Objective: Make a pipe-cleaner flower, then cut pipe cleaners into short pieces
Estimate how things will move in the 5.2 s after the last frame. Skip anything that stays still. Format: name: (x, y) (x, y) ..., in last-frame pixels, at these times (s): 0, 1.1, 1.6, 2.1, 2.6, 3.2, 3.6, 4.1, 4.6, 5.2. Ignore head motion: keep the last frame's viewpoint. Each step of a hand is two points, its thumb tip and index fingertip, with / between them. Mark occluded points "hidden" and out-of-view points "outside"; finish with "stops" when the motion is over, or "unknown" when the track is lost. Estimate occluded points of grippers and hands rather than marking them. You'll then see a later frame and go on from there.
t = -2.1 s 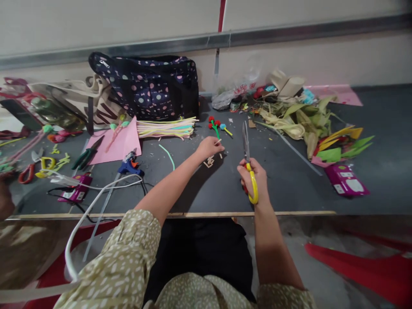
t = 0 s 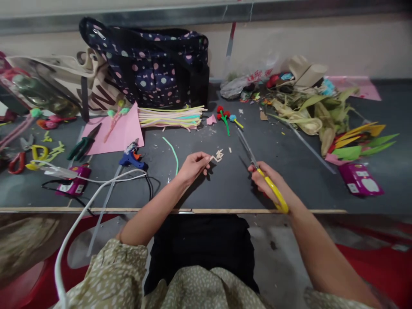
yellow and red scissors: hidden (245, 184) (237, 181) (237, 167) (232, 155) (245, 179) (239, 183) (238, 183) stops
left hand: (213, 157)/(211, 160) (211, 159)/(208, 160) (213, 160)/(210, 163) (214, 165)/(212, 163) (218, 170)/(217, 171) (212, 158)/(211, 162) (215, 160)/(213, 163) stops

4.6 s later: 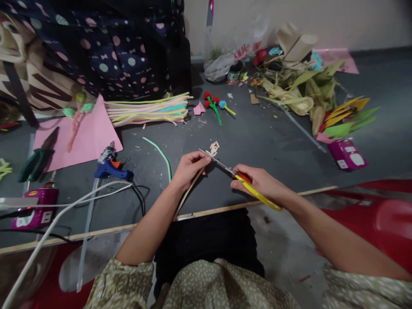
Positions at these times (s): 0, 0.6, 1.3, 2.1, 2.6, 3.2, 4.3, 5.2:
left hand: (213, 159)/(209, 162) (213, 158)/(210, 161) (215, 159)/(213, 162) (214, 159)/(212, 162) (213, 160)/(210, 166) (212, 159)/(210, 165) (205, 153)/(202, 153) (209, 155)/(203, 160)
right hand: (231, 183)/(236, 182) (230, 182)/(235, 180) (230, 182)/(235, 178) (225, 176)/(233, 178) (224, 177)/(233, 178) (223, 175)/(234, 178) (227, 175)/(235, 177) (223, 178)/(230, 178)

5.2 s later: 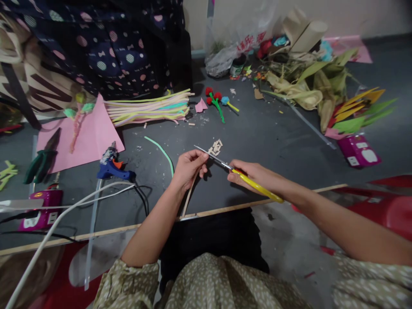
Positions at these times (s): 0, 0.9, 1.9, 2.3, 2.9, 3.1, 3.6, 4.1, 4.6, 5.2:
yellow and red scissors: (237, 173) (237, 172) (234, 170) (234, 169) (244, 167) (240, 170) stops
beige pipe cleaner: (192, 186) (192, 186) (190, 186) (190, 186) (193, 178) (193, 177) (192, 179) (193, 177) (193, 179) (194, 180)
left hand: (212, 155)/(206, 159) (211, 154)/(208, 157) (211, 154)/(206, 158) (211, 152)/(206, 157) (205, 152)/(202, 148) (204, 151)/(198, 149) (207, 152)/(201, 156) (207, 153)/(205, 155) (211, 156)/(207, 159) (213, 156)/(208, 160)
right hand: (227, 178)/(234, 177) (227, 176)/(234, 176) (222, 173)/(234, 175) (222, 171)/(235, 174) (233, 171)/(239, 172) (230, 175)/(237, 175) (226, 176)/(233, 176) stops

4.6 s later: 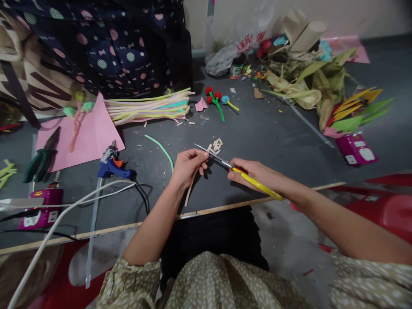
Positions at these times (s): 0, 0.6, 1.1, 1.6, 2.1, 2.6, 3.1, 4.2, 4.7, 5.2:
yellow and red scissors: (237, 171) (238, 171) (238, 171) (234, 170) (244, 164) (239, 173) (234, 172) (236, 173) (234, 171) (233, 170)
left hand: (211, 154)/(207, 157) (214, 155)/(209, 158) (215, 154)/(209, 158) (214, 153)/(208, 159) (206, 151)/(206, 151) (205, 151)/(200, 144) (206, 150)/(206, 155) stops
right hand: (228, 177)/(233, 175) (229, 176)/(235, 177) (227, 176)/(237, 176) (226, 173)/(235, 175) (233, 169)/(239, 171) (229, 177)/(235, 175) (227, 176)/(231, 175) (227, 177)/(234, 177) (225, 173)/(233, 175) (225, 173)/(234, 174)

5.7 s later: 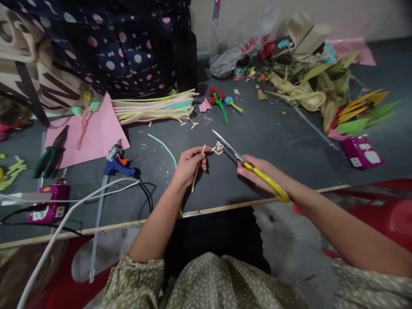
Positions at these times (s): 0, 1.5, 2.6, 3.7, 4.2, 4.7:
yellow and red scissors: (248, 166) (239, 174) (235, 170) (255, 156) (217, 173) (217, 173)
beige pipe cleaner: (197, 169) (198, 172) (195, 171) (188, 165) (187, 183) (179, 179)
left hand: (208, 154)/(211, 150) (215, 154)/(209, 157) (213, 152)/(208, 155) (194, 143)/(194, 145) (195, 163)/(204, 167) (183, 162)/(198, 164)
right hand: (238, 170)/(242, 171) (230, 178)/(237, 177) (229, 174)/(237, 174) (259, 159)/(262, 150) (176, 136)/(171, 135) (148, 123)/(153, 125)

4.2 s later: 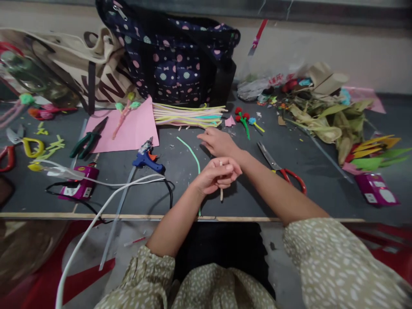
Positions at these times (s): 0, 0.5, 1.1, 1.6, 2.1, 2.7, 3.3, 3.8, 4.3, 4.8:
beige pipe cleaner: (221, 183) (215, 178) (219, 183) (221, 181) (222, 180) (228, 188) (228, 188) (226, 186) (227, 190) (225, 191)
left hand: (234, 166)/(237, 172) (225, 163)/(233, 168) (235, 170)/(241, 176) (238, 169)/(242, 175) (241, 169)/(243, 175) (255, 186)/(253, 191) (252, 182)/(251, 188) (247, 179)/(249, 186) (251, 191)/(255, 197) (249, 192)/(254, 196)
right hand: (206, 142)/(200, 140) (181, 126)/(183, 128) (226, 139)/(220, 141) (224, 136)/(215, 137) (244, 135)/(235, 136) (230, 149)/(218, 151) (246, 146)/(243, 148) (233, 140)/(232, 143) (206, 156)/(206, 159) (196, 147)/(197, 149)

